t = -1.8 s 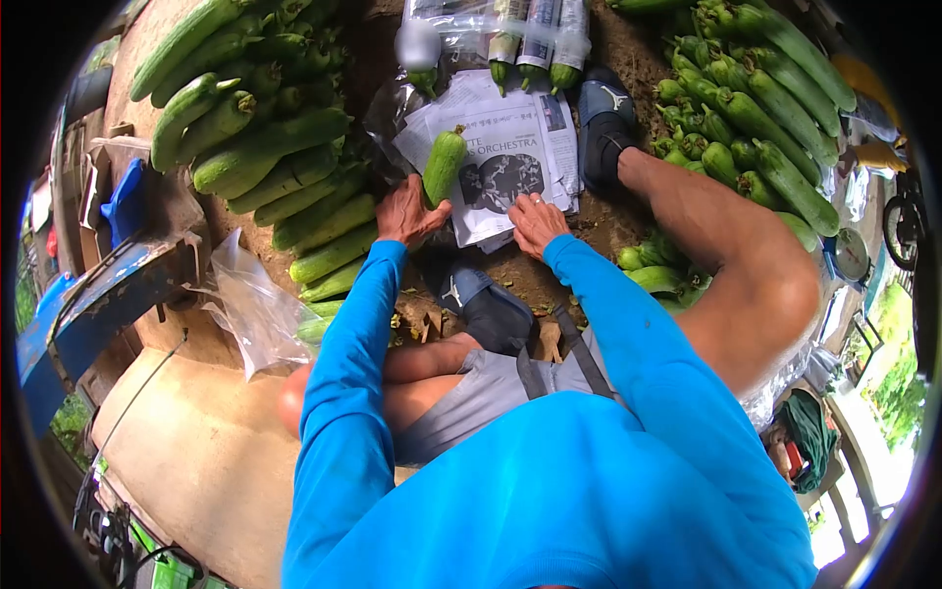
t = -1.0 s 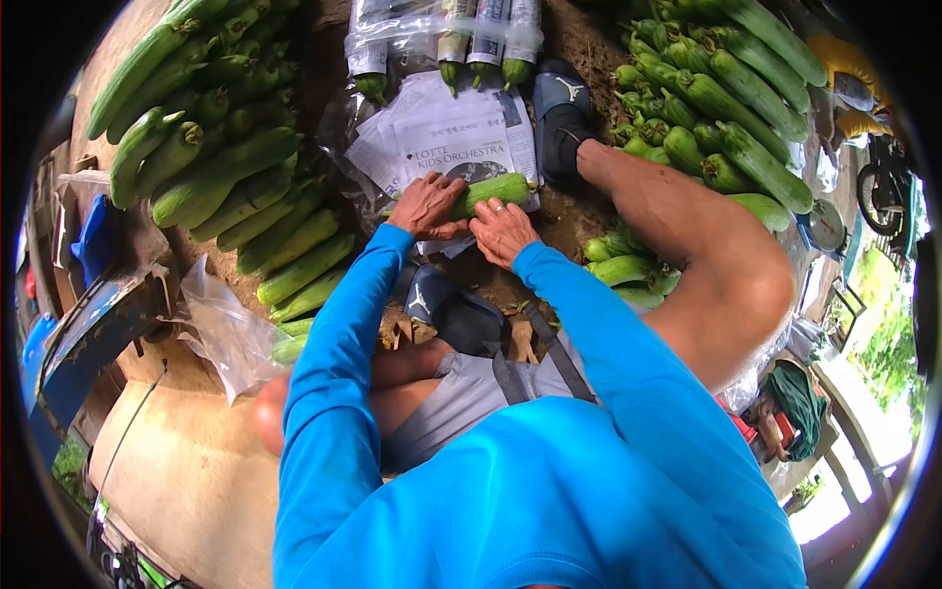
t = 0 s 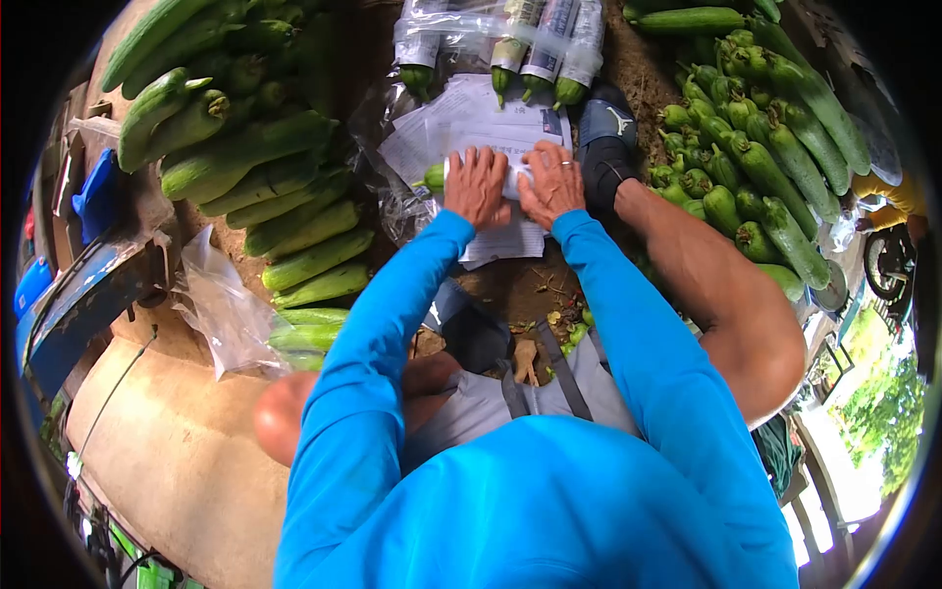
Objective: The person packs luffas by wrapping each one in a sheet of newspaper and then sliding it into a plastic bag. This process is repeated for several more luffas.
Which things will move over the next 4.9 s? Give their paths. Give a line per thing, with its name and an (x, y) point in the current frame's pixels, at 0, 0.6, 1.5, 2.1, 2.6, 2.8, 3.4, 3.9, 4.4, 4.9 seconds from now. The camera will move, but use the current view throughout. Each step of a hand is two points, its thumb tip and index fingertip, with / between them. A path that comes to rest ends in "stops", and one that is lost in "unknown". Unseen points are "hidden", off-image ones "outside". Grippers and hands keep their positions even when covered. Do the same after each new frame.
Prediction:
green luffa: (497, 180) (491, 129) (452, 102) (487, 37) (475, 40) stops
newspaper sheet with orchestra ad: (503, 169) (491, 129) (453, 87) (489, 24) (477, 30) stops
green luffa: hidden hidden hidden hidden hidden hidden (315, 366) (328, 372) (314, 361) (311, 315)
clear plastic bag of wrapped luffas: (500, 32) (500, 32) (494, 7) (503, 6) (475, 12) (478, 26) (493, 37) stops
left hand: (501, 200)/(498, 160) (473, 179)/(489, 141) (454, 115)/(431, 88) (489, 14)/(478, 14) (487, 57)/(470, 50) (469, 177)/(455, 165) (265, 357)/(249, 351) (293, 372)/(287, 374) (313, 358)/(302, 369) (310, 329)/(291, 323)
right hand: (526, 175)/(526, 154) (518, 155)/(525, 112) (481, 31)/(495, 10) (499, 13)/outside (473, 34)/(475, 11) (475, 45)/(467, 15) (472, 273)/(458, 216) (483, 262)/(455, 216) (482, 262)/(458, 227) (487, 247)/(469, 199)

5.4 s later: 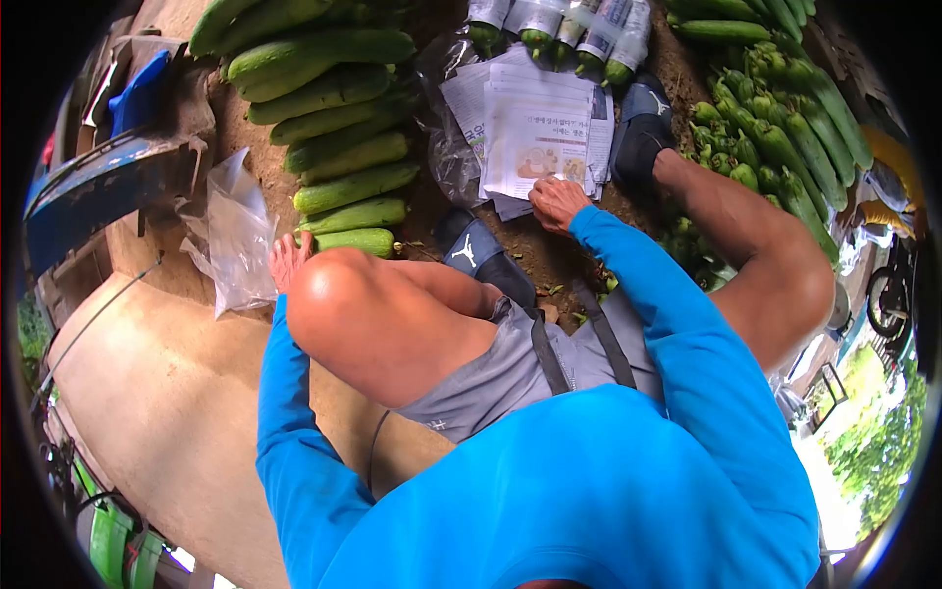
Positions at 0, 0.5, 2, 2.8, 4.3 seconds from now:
green luffa: (347, 244) (352, 248) (545, 167) (531, 136) (546, 111)
newspaper sheet with beige picture: (537, 135) (538, 128) (550, 116) (540, 109) (543, 102)
left hand: (309, 247)/(300, 225) (328, 275)/(321, 255) (510, 177)/(528, 148) (510, 162)/(524, 120) (516, 148)/(511, 80)
right hand: (540, 207)/(540, 196) (513, 189)/(526, 185) (532, 181)/(535, 169) (553, 121)/(558, 119) (539, 88)/(512, 124)

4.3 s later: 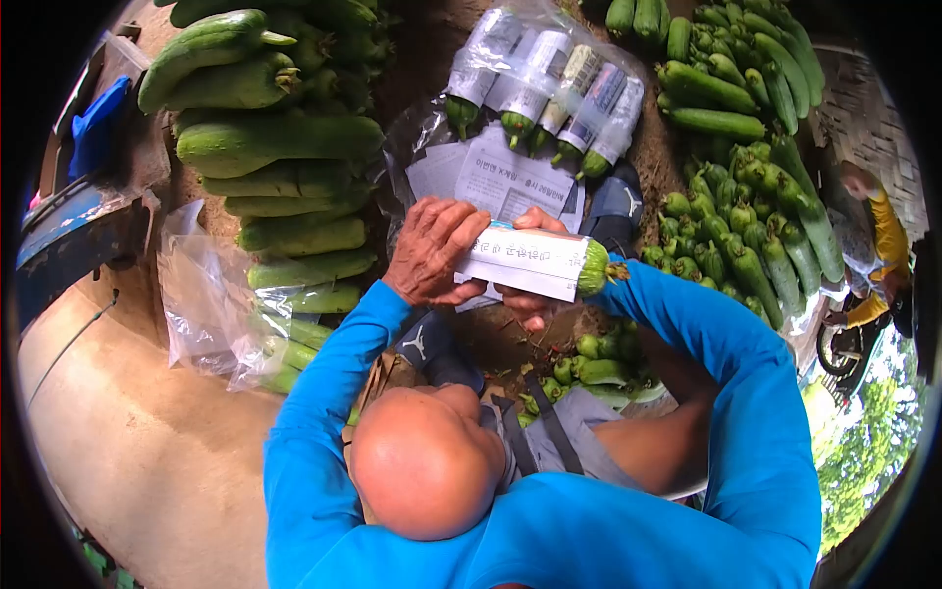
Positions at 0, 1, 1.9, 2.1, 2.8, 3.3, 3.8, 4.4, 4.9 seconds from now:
green luffa: (518, 261) (489, 114) (507, 76) (502, 72) (499, 86) (498, 91) stops
newspaper sheet with beige picture: (518, 262) (495, 100) (510, 71) (505, 65) (501, 79) (502, 84) stops
green luffa: hidden hidden hidden hidden hidden hidden (283, 401) (280, 391) (293, 378)
clear plastic bag of wrapped luffas: (548, 81) (550, 73) (538, 81) (537, 88) (540, 86) (541, 99) stops
left hand: (480, 279)/(486, 210) (500, 122)/(479, 93) (530, 87)/(502, 57) (528, 65)/(506, 62) (518, 103)/(490, 74) (488, 159)/(478, 121) (323, 350)/(337, 347) (282, 393)/(268, 361) (293, 391)/(284, 373)
right hand: (515, 215)/(480, 265) (533, 53)/(545, 56) (499, 10)/outside (494, 18)/(506, 5) (498, 28)/(519, 10) (477, 82)/(486, 45) (421, 221)/(411, 188) (468, 316)/(458, 262) (480, 298)/(481, 255)

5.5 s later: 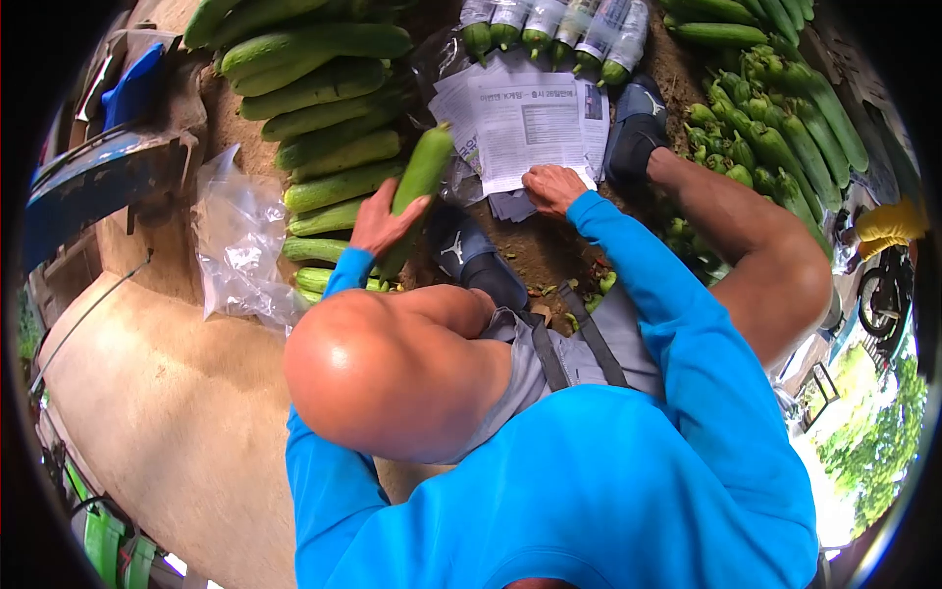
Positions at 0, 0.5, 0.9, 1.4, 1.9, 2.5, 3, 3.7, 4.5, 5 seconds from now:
green luffa: (414, 191) (501, 120) (498, 123) (518, 130) (548, 177) (547, 165) (529, 160) (524, 159) (517, 151) (536, 132)
newspaper sheet with dense text: (530, 135) (537, 148) (532, 158) (528, 157) (535, 149) (536, 138) (534, 141) (531, 139) (528, 133) (537, 127)
left hand: (425, 196)/(401, 182) (504, 142)/(468, 130) (500, 147)/(463, 137) (498, 158)/(483, 131) (519, 189)/(523, 160) (515, 164)/(514, 150) (503, 164)/(499, 157) (502, 178)/(499, 161) (526, 189)/(537, 153) (541, 154)/(535, 118)
right hand: (534, 193)/(534, 182) (510, 197)/(528, 190) (513, 200)/(530, 197) (519, 208)/(522, 194) (519, 216)/(523, 207) (525, 188)/(529, 180) (534, 176)/(534, 170) (534, 181)/(541, 175) (545, 140)/(552, 141) (544, 179)/(545, 136)

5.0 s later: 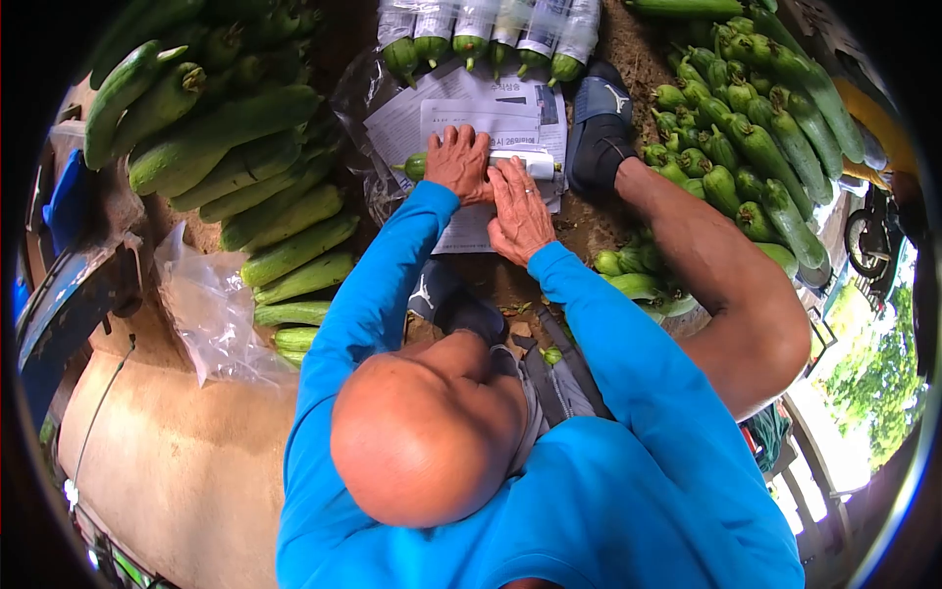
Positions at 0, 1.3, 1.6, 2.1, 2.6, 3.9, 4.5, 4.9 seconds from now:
green luffa: (483, 165) (461, 105) (449, 98) (541, 46) (566, 20) hidden hidden hidden
newspaper sheet with dense text: (486, 147) (464, 102) (452, 94) (543, 38) (568, 9) hidden hidden hidden
clear plastic bag of wrapped luffas: (489, 25) outside outside outside outside (493, 11) stops
left hand: (494, 179)/(481, 139) (435, 174)/(424, 100) (422, 144)/(407, 101) (552, 41)/(535, 36) (587, 48)/(554, 24) (307, 327)/(291, 302) (306, 342)/(289, 307) (309, 330)/(285, 302)
right hand: (500, 212)/(494, 165) (525, 55)/(526, 32) (538, 28)/(548, 14) (558, 2)/(567, 1) (571, 4)/outside (475, 257)/(456, 204) (487, 248)/(476, 222) (480, 239)/(483, 230)

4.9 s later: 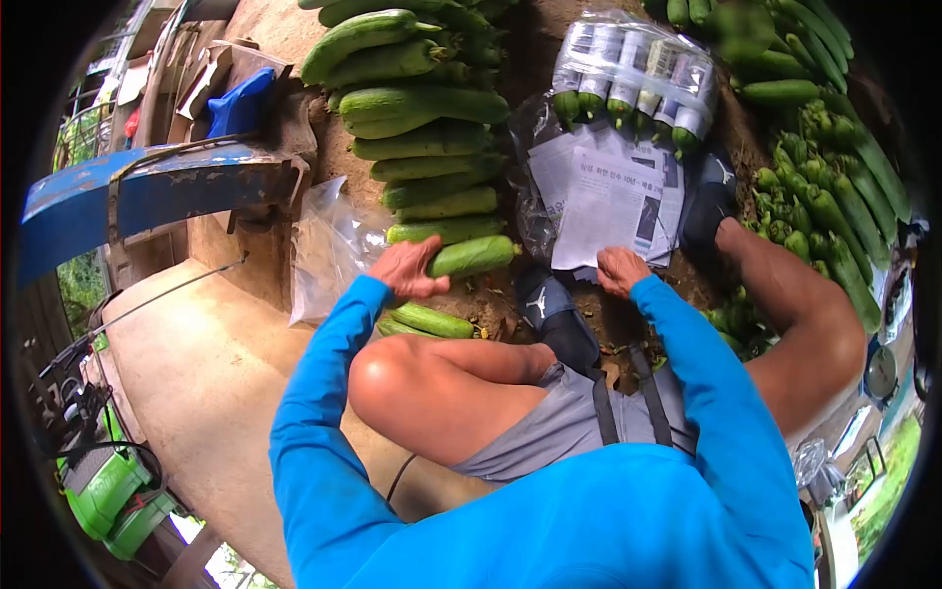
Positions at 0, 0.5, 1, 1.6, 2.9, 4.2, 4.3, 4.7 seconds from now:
green luffa: (453, 261) (607, 207) (609, 195) (609, 195) (609, 195) (609, 239) (616, 236) (622, 213)
newspaper sheet with dark photo: (609, 211) (610, 227) (616, 221) (612, 225) (620, 228) (626, 208) (628, 206) (631, 198)
left hand: (447, 278)/(433, 251) (596, 221)/(589, 194) (576, 261)/(580, 252) (562, 253)/(566, 241) (593, 245)/(590, 228) (600, 229)/(605, 210) (605, 232)/(616, 213) (614, 243)/(632, 209)
right hand: (600, 267)/(605, 261) (598, 281)/(600, 270) (607, 264)/(614, 257) (616, 253)/(618, 249) (608, 259)/(610, 262) (624, 261)/(627, 254) (628, 250)/(631, 244) (640, 212)/(649, 204)

